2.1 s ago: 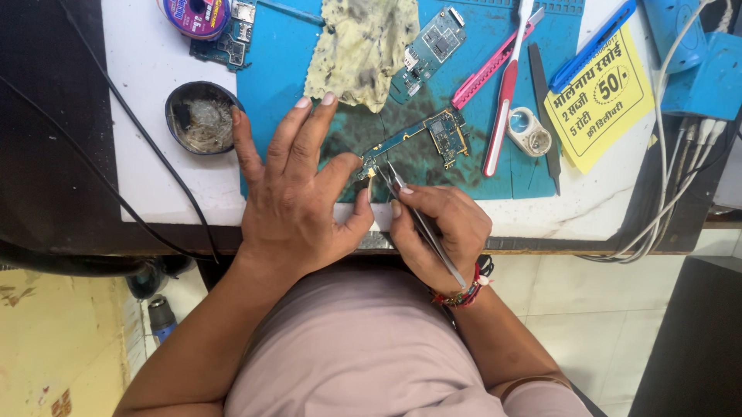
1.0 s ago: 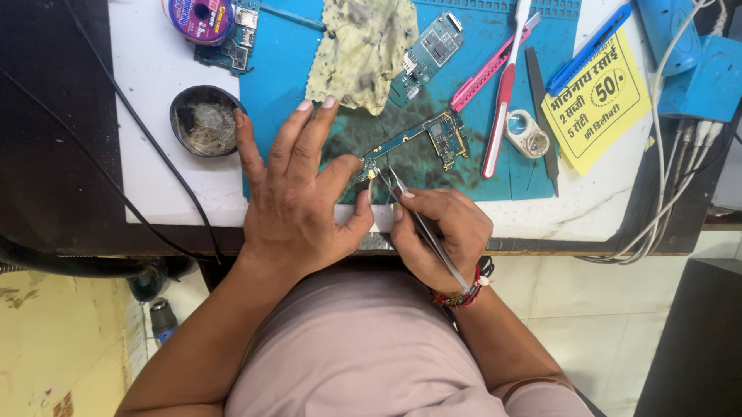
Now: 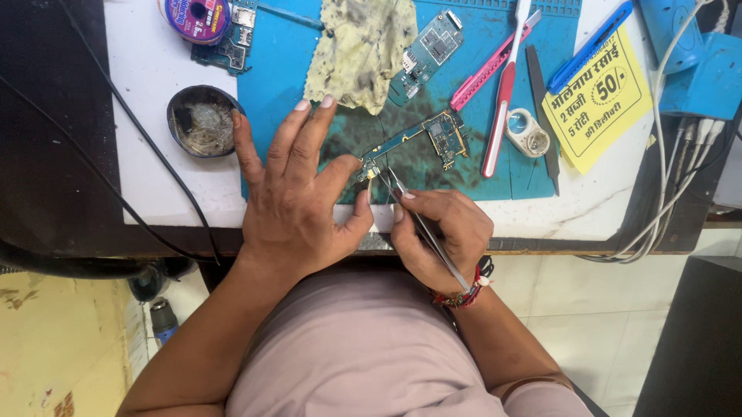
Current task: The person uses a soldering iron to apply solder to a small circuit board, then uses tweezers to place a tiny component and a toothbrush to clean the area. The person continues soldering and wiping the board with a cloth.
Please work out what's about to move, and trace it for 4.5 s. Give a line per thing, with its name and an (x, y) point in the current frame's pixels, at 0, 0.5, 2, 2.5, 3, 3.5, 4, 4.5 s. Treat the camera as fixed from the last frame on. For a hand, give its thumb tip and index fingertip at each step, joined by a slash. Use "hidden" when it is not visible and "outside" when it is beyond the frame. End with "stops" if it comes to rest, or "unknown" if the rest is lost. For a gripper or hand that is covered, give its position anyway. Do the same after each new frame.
metal tweezers: (424, 231) (424, 231) (444, 227) (436, 216) (413, 212) (409, 212) stops
round black flux tin: (204, 122) (204, 122) (204, 122) (331, 165) (341, 170) stops
left hand: (366, 190)/(350, 169) (367, 190)/(349, 170) (258, 155)/(172, 99) (356, 187)/(300, 145) (361, 193)/(318, 147) stops
right hand: (402, 210)/(409, 198) (402, 210)/(409, 198) (420, 212)/(434, 203) (406, 205)/(417, 186) (383, 197)/(388, 182) (381, 199)/(386, 184) stops

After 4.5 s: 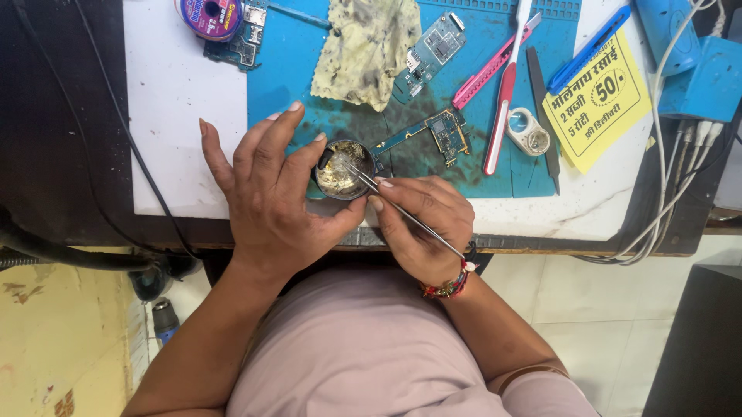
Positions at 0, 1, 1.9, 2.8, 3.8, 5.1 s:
metal tweezers: (408, 214) (448, 211) (432, 216) (432, 217) (430, 218) (424, 223)
round black flux tin: (344, 169) (244, 119) (236, 116) stops
left hand: (366, 194)/(321, 147) (279, 147)/(203, 99) (370, 186)/(363, 180) stops
right hand: (379, 200)/(384, 184) (422, 197)/(431, 183) (411, 199)/(416, 194) (411, 201)/(416, 196) (409, 202)/(411, 194) (414, 213)/(416, 198)

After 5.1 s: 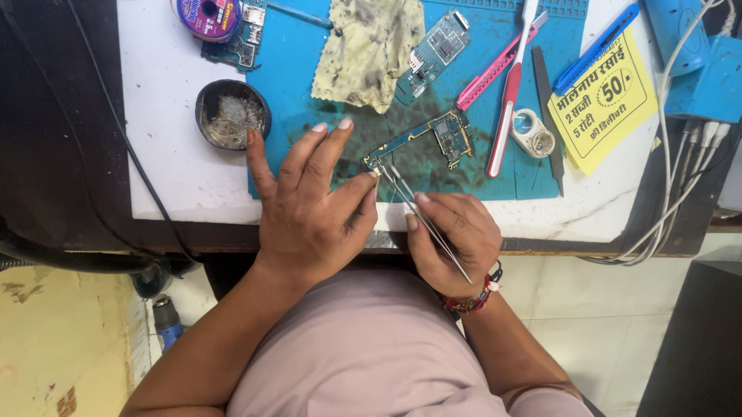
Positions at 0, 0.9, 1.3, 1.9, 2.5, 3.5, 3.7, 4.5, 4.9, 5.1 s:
metal tweezers: (429, 226) (428, 229) (425, 224) (431, 223) (429, 134) (564, 108) stops
dark gray soldering iron: hidden hidden hidden hidden hidden hidden hidden hidden (473, 131) (572, 232)
long L-shaped phone circuit board: (422, 134) (420, 134) (418, 133) (422, 135) (438, 153) (457, 124) stops
left hand: (372, 190)/(366, 184) (373, 188)/(367, 182) (371, 188)/(365, 182) (371, 188)/(365, 176) (376, 195)/(369, 161) (357, 196)/(348, 165) (186, 164)/(165, 136) outside (133, 123)/(115, 75) (432, 269)/(436, 253)
right hand: (418, 215)/(421, 200) (416, 217)/(415, 204) (414, 214)/(413, 202) (417, 212)/(422, 200) (404, 200)/(422, 160) (433, 218)/(476, 182) (427, 231)/(456, 206) (431, 218)/(445, 214) (438, 228)/(466, 214) (432, 224)/(476, 203)

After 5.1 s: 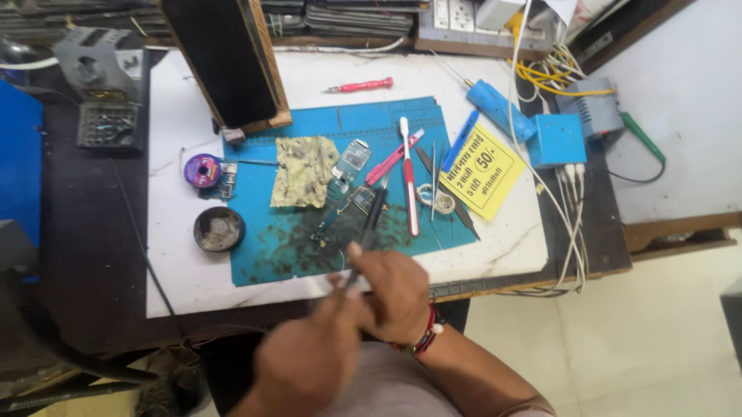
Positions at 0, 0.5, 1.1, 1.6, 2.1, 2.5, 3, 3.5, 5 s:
dark gray soldering iron: (366, 237) (487, 302) (449, 307) (492, 298) (410, 298) (382, 285) (377, 284) stops
left hand: (350, 311)/(343, 295) (374, 330)/(362, 280) (319, 258)/(309, 233) (306, 268)/(296, 250) (322, 266)/(316, 249) (324, 269)/(320, 254) stops
right hand: (343, 278)/(357, 251) (485, 291)/(483, 278) (445, 309)/(438, 298) (482, 280)/(476, 281) (388, 283)/(397, 273) (361, 274)/(371, 266) (359, 276)/(369, 269) stops

